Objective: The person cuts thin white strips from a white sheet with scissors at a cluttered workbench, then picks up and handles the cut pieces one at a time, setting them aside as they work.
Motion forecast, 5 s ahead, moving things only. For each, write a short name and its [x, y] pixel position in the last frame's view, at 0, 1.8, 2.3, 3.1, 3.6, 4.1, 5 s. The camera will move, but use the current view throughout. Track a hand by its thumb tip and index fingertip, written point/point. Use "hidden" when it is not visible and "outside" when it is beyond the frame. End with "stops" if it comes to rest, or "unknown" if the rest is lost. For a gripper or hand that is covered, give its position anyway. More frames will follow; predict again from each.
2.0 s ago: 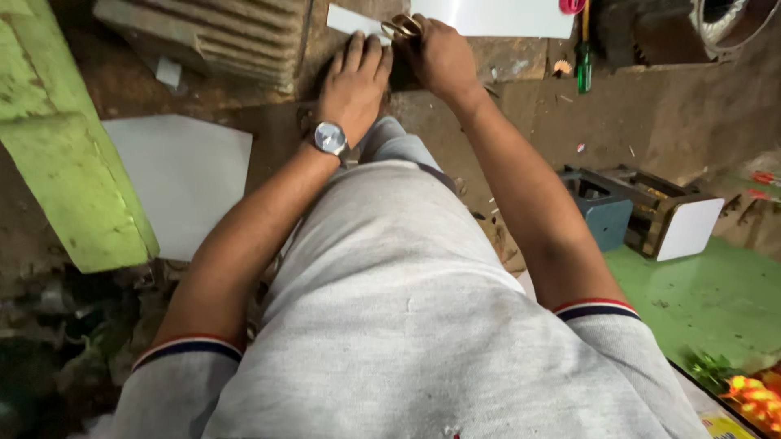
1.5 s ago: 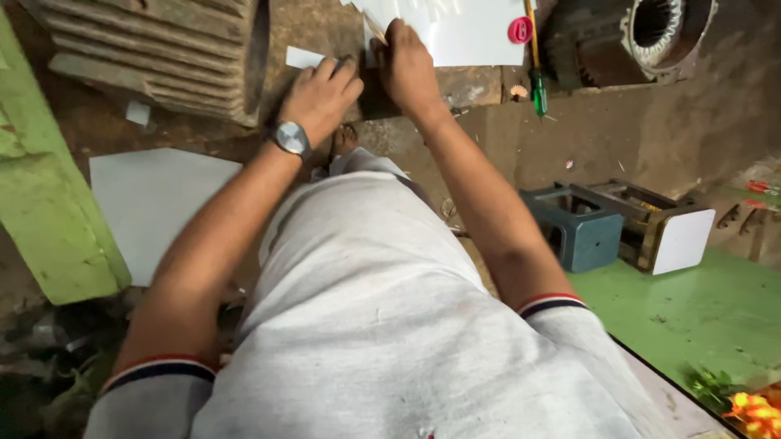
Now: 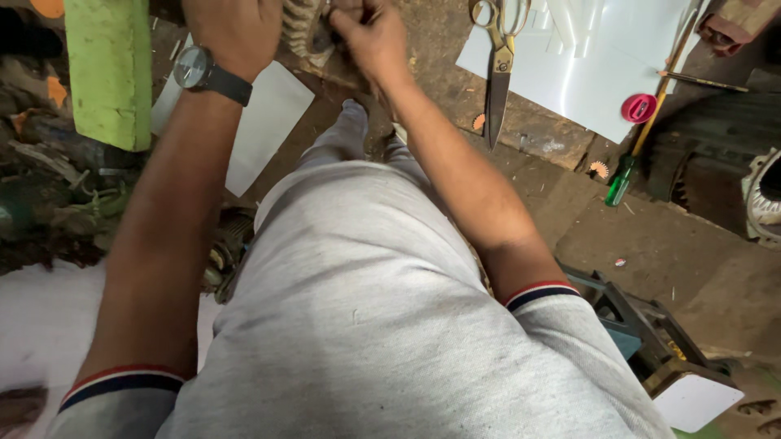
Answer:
right hand: [330, 6]/[333, 1] [352, 25]/[375, 18] [376, 34]/[396, 32] [361, 21]/outside [365, 4]/outside [375, 12]/outside [354, 4]/outside

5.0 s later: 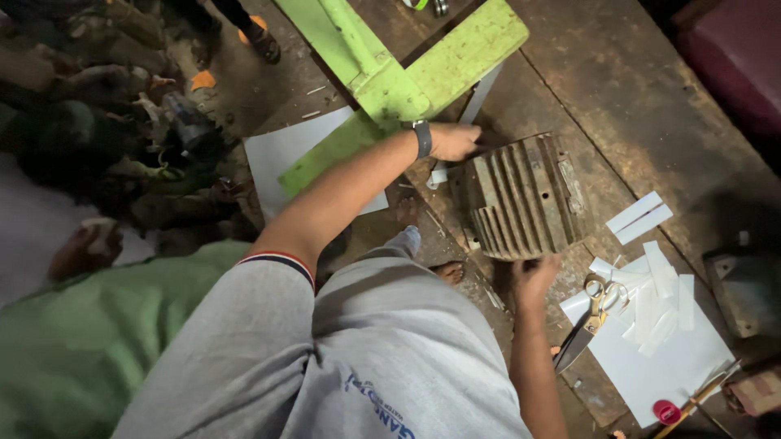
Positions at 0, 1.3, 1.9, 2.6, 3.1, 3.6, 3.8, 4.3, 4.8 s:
finned metal motor housing: [522, 198] [520, 224] stops
thin white strip: [644, 224] [552, 264] [557, 289] [537, 291] [547, 304] [551, 301] [539, 295] [540, 291] [542, 301]
left hand: [481, 159]/[478, 154] [466, 276]/[469, 269] [537, 300]/[542, 292] [522, 293]/[535, 280] [524, 308]/[537, 282] [513, 310]/[525, 295] [502, 318]/[529, 285] [508, 302]/[523, 283] [511, 297]/[525, 294]
right hand: [518, 245]/[534, 228] [513, 314]/[533, 295] [551, 320]/[557, 319] [525, 314]/[527, 317] [541, 312]/[544, 311] [522, 318]/[531, 319] [522, 307]/[532, 311] [523, 310]/[532, 307] [517, 316]/[523, 318]

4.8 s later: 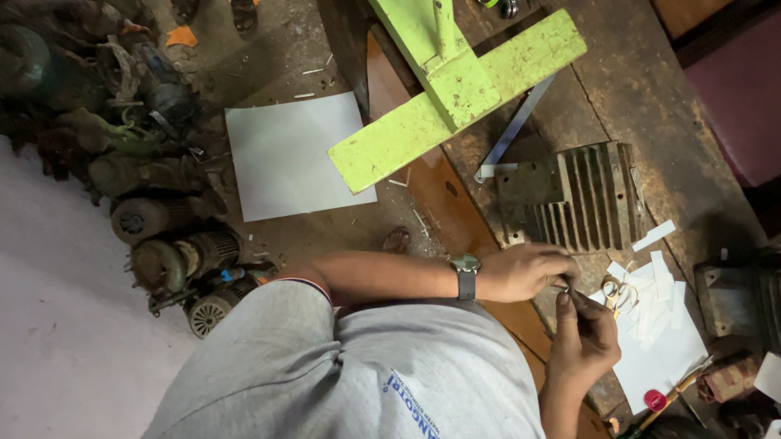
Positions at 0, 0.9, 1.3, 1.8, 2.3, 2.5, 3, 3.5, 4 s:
brass-handled scissors: [614, 296] [614, 296] [634, 325] [590, 327] [591, 335] [587, 335] [579, 350] [602, 355] [589, 324]
thin white strip: [564, 289] [564, 321] [612, 314] [572, 280] [572, 279] [569, 278] [592, 316] [594, 330] [565, 283]
left hand: [555, 280]/[572, 277] [574, 318]/[574, 307] [614, 309]/[618, 305] [571, 309]/[592, 305] [562, 309]/[585, 302] [564, 310]/[578, 304] [580, 340]/[599, 349] [606, 320]/[602, 312] [558, 313]/[578, 305]
right hand: [567, 297]/[570, 300] [568, 330]/[571, 329] [625, 310]/[659, 320] [586, 307]/[599, 305] [579, 304]/[596, 296] [591, 313]/[599, 301] [592, 315]/[586, 307] [600, 325]/[604, 333] [584, 310]/[598, 310]

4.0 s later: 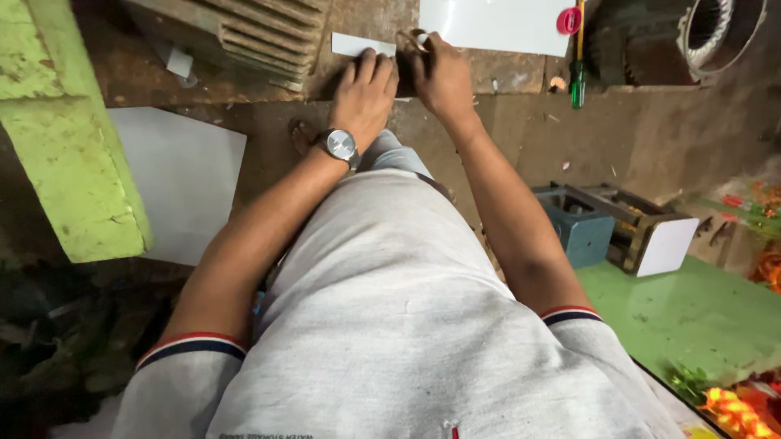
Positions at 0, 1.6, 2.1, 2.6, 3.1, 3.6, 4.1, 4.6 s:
brass-handled scissors: [425, 51] [442, 25] stops
thin white strip: [364, 46] [392, 36] [329, 1] outside outside outside [320, 1] [318, 7]
left hand: [392, 81]/[398, 48] [372, 23]/[371, 8] outside outside outside outside outside outside
right hand: [407, 46]/[417, 27] [385, 50]/[394, 9] [331, 11]/outside outside [314, 6]/outside [330, 21]/outside [338, 11]/outside [339, 6]/outside

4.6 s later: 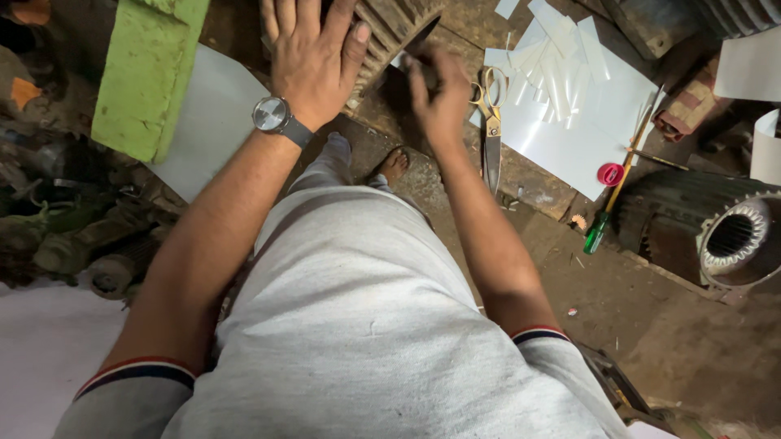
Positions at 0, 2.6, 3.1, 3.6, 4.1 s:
finned metal motor housing: [366, 34] [366, 34] [366, 34] [351, 44] [365, 27]
right hand: [415, 68]/[421, 53] [397, 79]/[411, 51] [397, 69]/[409, 53] [413, 65]/[416, 34] [463, 81]/[452, 74]

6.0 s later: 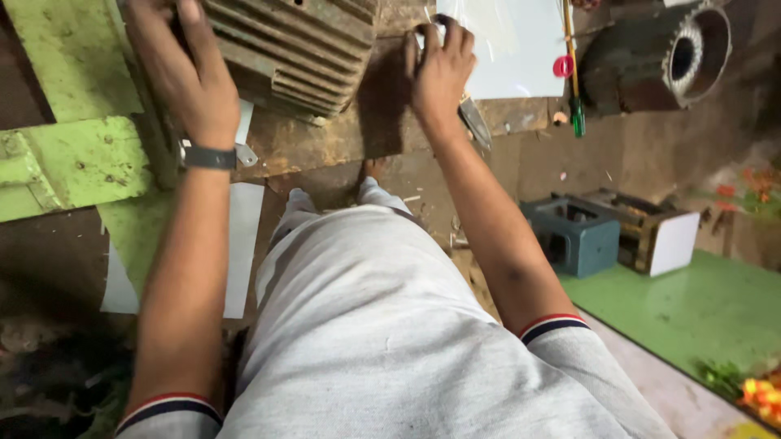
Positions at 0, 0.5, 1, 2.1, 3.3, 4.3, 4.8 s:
thin white strip: hidden [410, 97] [441, 116] [447, 73] stops
thin white strip: hidden [378, 124] [384, 120] [403, 117] [418, 141] [411, 161] [419, 172]
right hand: [404, 37]/[416, 26] [390, 161]/[386, 145] [399, 150]/[388, 133] [420, 159]/[411, 144] [424, 140]/[436, 137] [434, 152]/[431, 141] [431, 182]/[436, 169]

